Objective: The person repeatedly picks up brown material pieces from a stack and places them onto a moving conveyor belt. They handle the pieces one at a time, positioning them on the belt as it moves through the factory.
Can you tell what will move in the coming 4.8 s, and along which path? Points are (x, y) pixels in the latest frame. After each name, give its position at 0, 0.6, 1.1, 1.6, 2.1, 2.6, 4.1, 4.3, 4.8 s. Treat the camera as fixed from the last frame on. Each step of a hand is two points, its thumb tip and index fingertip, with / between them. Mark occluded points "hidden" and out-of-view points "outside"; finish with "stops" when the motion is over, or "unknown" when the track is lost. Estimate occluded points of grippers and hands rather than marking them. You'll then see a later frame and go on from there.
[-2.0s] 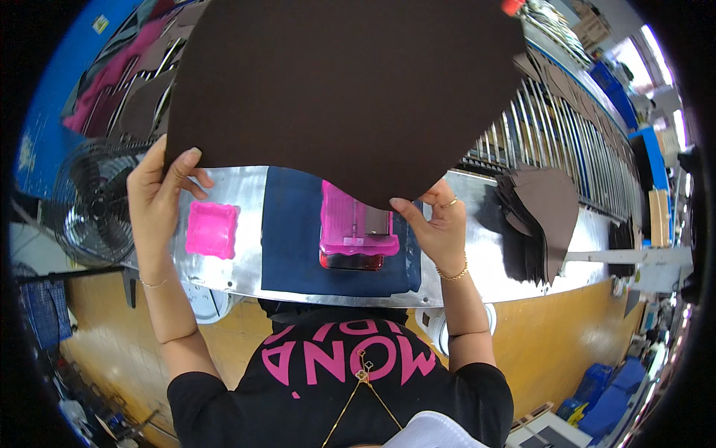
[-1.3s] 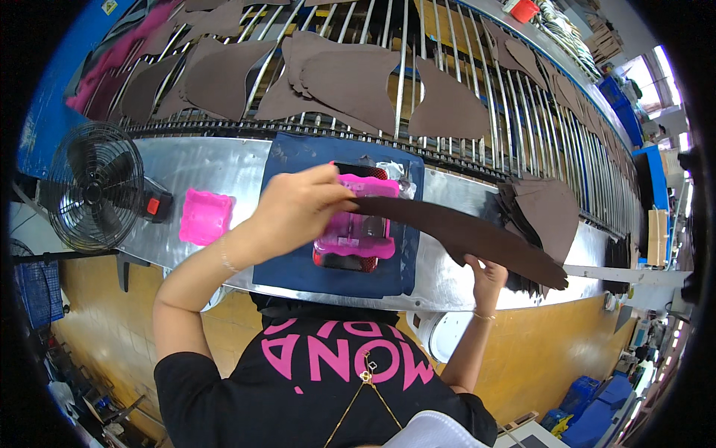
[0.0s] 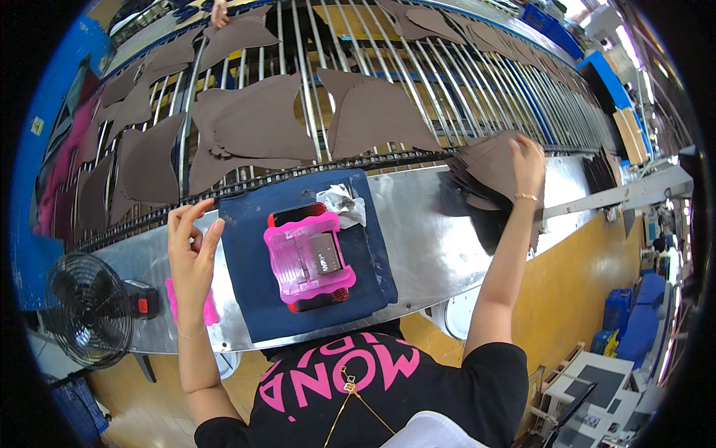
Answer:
brown material piece: (494, 164) (518, 177) (297, 129) (256, 242) (413, 261) (249, 66) (167, 88) stops
left hand: (221, 224)/(210, 202) (239, 218)/(230, 195) (219, 213)/(205, 177) (158, 273)/(157, 265) (321, 247)/(319, 239) (203, 225)/(187, 198) (179, 234)/(175, 220) (172, 230)/(168, 213) (180, 231)/(177, 213)
right hand: (512, 140)/(519, 136) (536, 217)/(548, 210) (418, 185)/(422, 169) (344, 247)/(332, 232) (480, 249)/(480, 241) (414, 100)/(417, 83) (437, 97)/(443, 87) (523, 185)/(532, 191) (529, 201)/(547, 196)

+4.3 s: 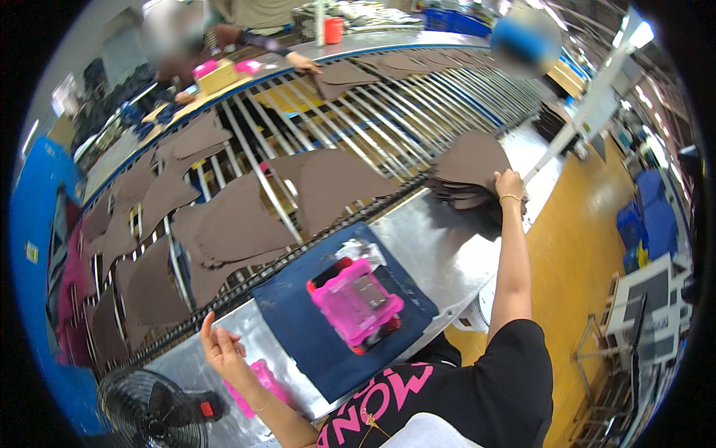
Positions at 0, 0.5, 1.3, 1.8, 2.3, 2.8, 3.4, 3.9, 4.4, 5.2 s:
brown material piece: (472, 160) (483, 162) (481, 165) (472, 132) (270, 236) (361, 263) (462, 180) (328, 153) (302, 182) (302, 182)
left hand: (219, 327)/(210, 313) (232, 322)/(223, 308) (251, 312)/(239, 298) (281, 282)/(266, 262) (206, 349)/(202, 341) (285, 328)/(283, 323) (376, 170)/(375, 172) (326, 83)/(333, 46) (234, 242)/(214, 202) (282, 255)/(266, 215)
right hand: (493, 174)/(503, 174) (504, 184)/(516, 172) (501, 187)/(515, 183) (506, 161)/(503, 150) (365, 276)/(358, 263) (419, 255)/(415, 251) (496, 194)/(496, 198) (341, 179)/(338, 180) (335, 182)/(342, 192) (512, 175)/(517, 173)

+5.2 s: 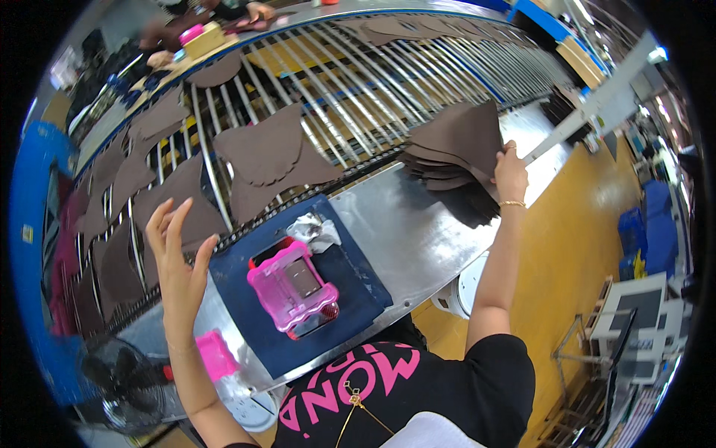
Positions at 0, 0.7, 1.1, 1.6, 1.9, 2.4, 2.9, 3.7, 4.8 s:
brown material piece: (464, 137) (164, 241) (228, 267) (425, 220) (416, 138) (270, 148) (254, 171) stops
brown material piece: hidden (434, 160) (434, 160) (434, 160) (447, 149) (458, 141) (464, 145) (298, 135) (369, 229)
left hand: (210, 238)/(188, 200) (140, 306)/(137, 301) (181, 325)/(179, 325) (319, 271)/(316, 259) (362, 137)/(344, 134) (251, 173)/(244, 161) (244, 187)/(220, 179) (236, 213)/(234, 190) (272, 283)/(269, 275)
right hand: (499, 155)/(505, 153) (291, 263)/(289, 247) (334, 254)/(325, 250) (484, 201)/(483, 199) (518, 152)/(515, 147) (494, 172)/(509, 170) (495, 173)/(506, 178) (390, 165)/(396, 141) (417, 240)/(420, 232)

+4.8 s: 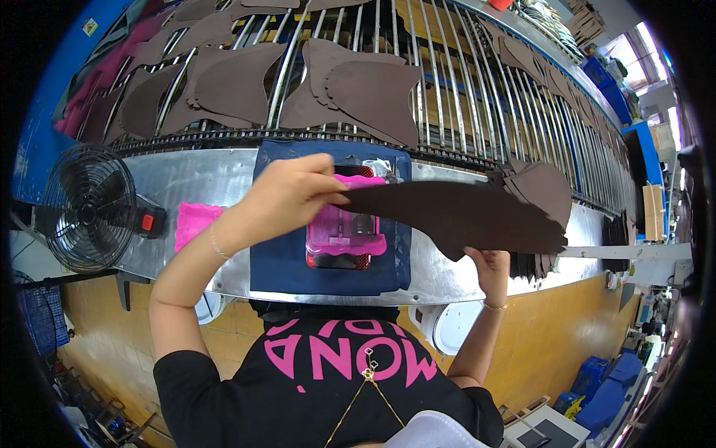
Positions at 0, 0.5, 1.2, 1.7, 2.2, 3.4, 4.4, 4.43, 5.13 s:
brown material piece: (464, 215) (519, 141) (413, 71) stops
brown material piece: (544, 190) (544, 190) (544, 190) (546, 201) (534, 95) (446, 211) (447, 120) (448, 120) (438, 114)
left hand: (335, 199)/(338, 190) (363, 143)/(365, 125) (279, 141)/(288, 127) (299, 140)/(308, 126) (341, 133)/(334, 90) (320, 193)/(319, 186) (261, 149)/(258, 125) (263, 149)/(261, 125) (292, 139)/(296, 117)
right hand: (464, 251)/(470, 246) (501, 191)/(506, 180) (534, 167)/(530, 170) (558, 239)/(567, 248) (569, 189)/(572, 178) (457, 242)/(461, 231) (493, 144)/(495, 136) (496, 143)/(499, 135) (544, 246)/(558, 253)

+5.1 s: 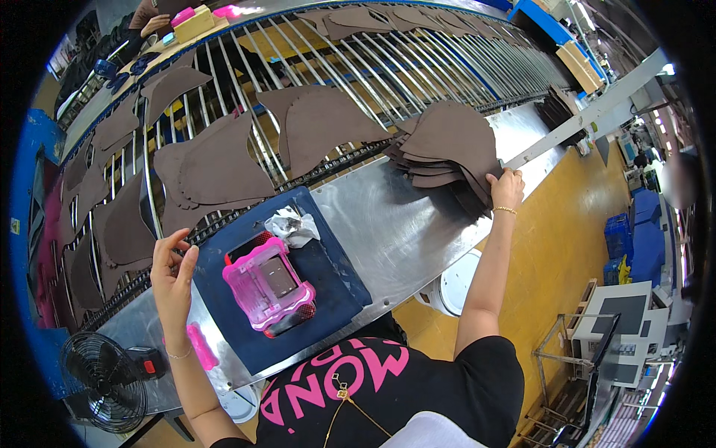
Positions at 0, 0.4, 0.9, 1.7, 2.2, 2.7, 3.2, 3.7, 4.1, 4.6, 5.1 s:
brown material piece: (454, 137) (456, 137) (459, 141) (160, 222) (243, 253) (400, 261) (130, 126) (118, 141) (133, 145) (120, 157) (120, 157)
left hand: (193, 250)/(186, 231) (191, 261)/(185, 243) (199, 263)/(193, 246) (120, 316)/(118, 311) (183, 302)/(176, 299) (303, 258)/(299, 250) (160, 284)/(146, 267) (174, 294)/(167, 282) (174, 292)/(170, 282) (158, 295)/(157, 282) (160, 290)/(156, 275)
right hand: (488, 175)/(506, 172) (504, 157)/(511, 148) (502, 173)/(508, 171) (267, 257)/(264, 240) (338, 233)/(337, 233) (476, 215)/(474, 196) (244, 94)/(246, 80) (161, 121)/(158, 116) (179, 116)/(179, 111) (363, 102)/(370, 89) (480, 169)/(497, 172)

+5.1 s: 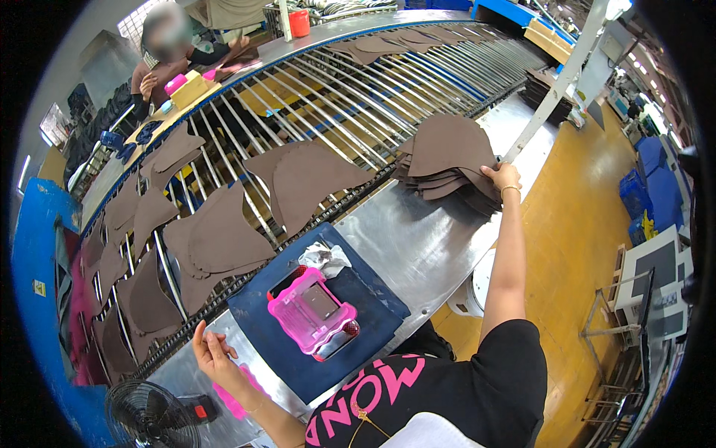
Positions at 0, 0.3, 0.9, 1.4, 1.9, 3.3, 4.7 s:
brown material piece: (452, 146) (448, 144) (230, 214) (240, 284) (434, 255) (274, 173) (274, 173)
brown material piece: hidden hidden (449, 150) (449, 150) (449, 150) (449, 150) (293, 131)
left hand: (208, 334)/(201, 321) (213, 333)/(209, 321) (198, 317)/(193, 309) (200, 359)/(199, 358) (311, 300)/(308, 293) (203, 248)/(176, 218) (247, 249)/(226, 226)
right hand: (482, 170)/(498, 168) (485, 156)/(491, 148) (332, 228)/(324, 219) (336, 282)/(326, 286) (445, 240)/(442, 230) (344, 154)/(348, 155) (389, 146)/(386, 124)

